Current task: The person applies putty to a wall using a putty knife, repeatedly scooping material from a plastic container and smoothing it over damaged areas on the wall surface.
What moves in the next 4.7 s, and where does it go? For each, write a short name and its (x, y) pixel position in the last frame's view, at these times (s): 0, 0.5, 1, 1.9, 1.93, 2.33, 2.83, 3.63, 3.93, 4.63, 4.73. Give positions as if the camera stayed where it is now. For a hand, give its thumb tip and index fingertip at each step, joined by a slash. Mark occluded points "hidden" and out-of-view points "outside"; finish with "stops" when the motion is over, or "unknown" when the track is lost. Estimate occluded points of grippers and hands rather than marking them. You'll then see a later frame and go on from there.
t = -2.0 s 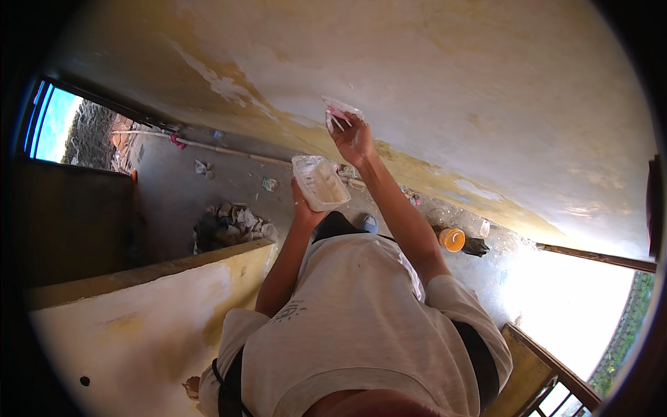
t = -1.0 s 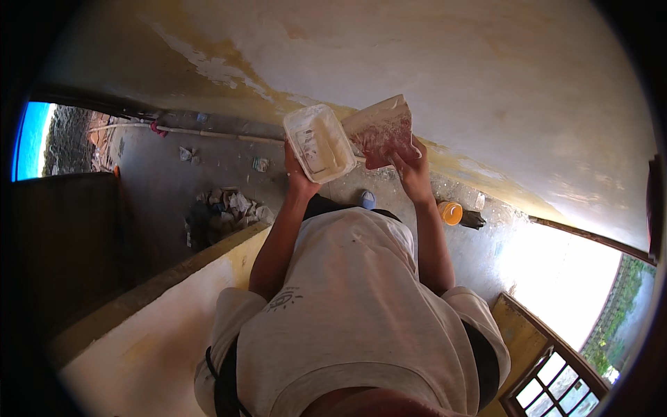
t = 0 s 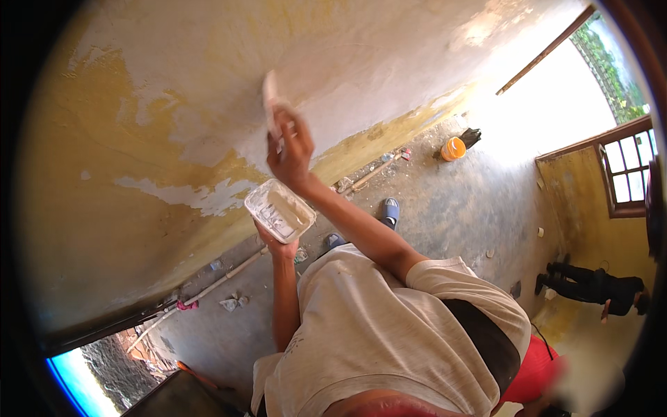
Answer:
red putty scraper: (273, 100) (390, 50) (407, 80) (407, 46) (390, 40) (279, 122) (295, 46) (304, 83) (305, 128) (305, 116) (397, 70)
plastic putty container: (280, 211) (286, 204) (280, 202) (288, 202) (287, 203) (293, 193) (288, 197) (289, 201) (290, 202) (282, 197) (283, 197)
left hand: (254, 214)/(267, 195) (258, 207)/(273, 190) (255, 204)/(268, 187) (263, 199)/(280, 185) (263, 199)/(280, 185) (266, 193)/(283, 177) (263, 196)/(280, 180) (263, 201)/(280, 185) (264, 201)/(280, 185) (257, 199)/(272, 182) unknown
right hand: (277, 125)/(277, 109) (382, 71)/(383, 63) (399, 93)/(395, 87) (399, 58)/(400, 53) (383, 53)/(386, 46) (299, 129)/(290, 120) (294, 74)/(296, 56) (303, 113)/(299, 104) (314, 143)/(306, 130) (329, 133)/(319, 120) (402, 88)/(398, 78)

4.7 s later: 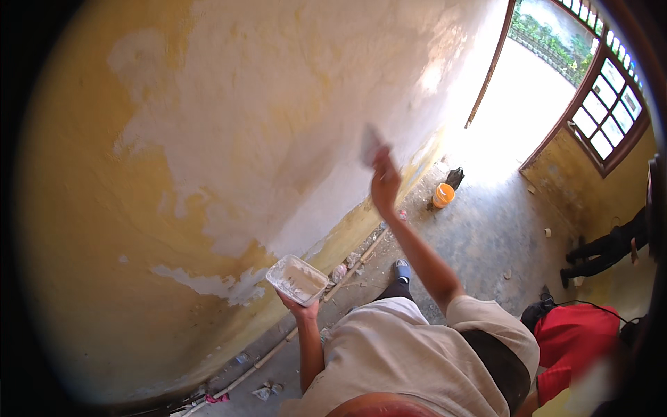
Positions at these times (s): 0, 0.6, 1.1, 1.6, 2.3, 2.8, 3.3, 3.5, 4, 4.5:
red putty scraper: (373, 146) (268, 225) (336, 146) (394, 109) (397, 101) (282, 229) (322, 143) (276, 241) (382, 97) (369, 160)
right hand: (381, 160)/(376, 153) (297, 228)/(286, 219) (332, 174)/(332, 160) (389, 128)/(389, 119) (396, 114)/(394, 110) (308, 233)/(298, 226) (324, 171)/(320, 158) (301, 247)/(289, 235) (378, 119)/(379, 109) (374, 175)/(370, 167)

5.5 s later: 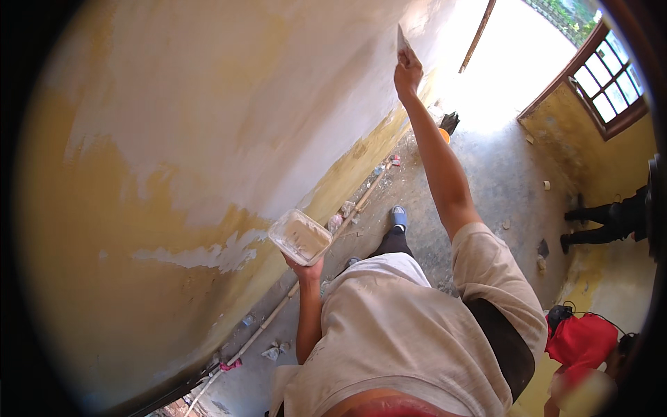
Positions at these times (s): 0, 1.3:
red putty scraper: (403, 45) (315, 197)
plastic putty container: (300, 237) (288, 254)
left hand: (279, 244)/(290, 226) (263, 263)/(272, 242)
right hand: (398, 58)/(398, 50) (328, 199)/(324, 197)

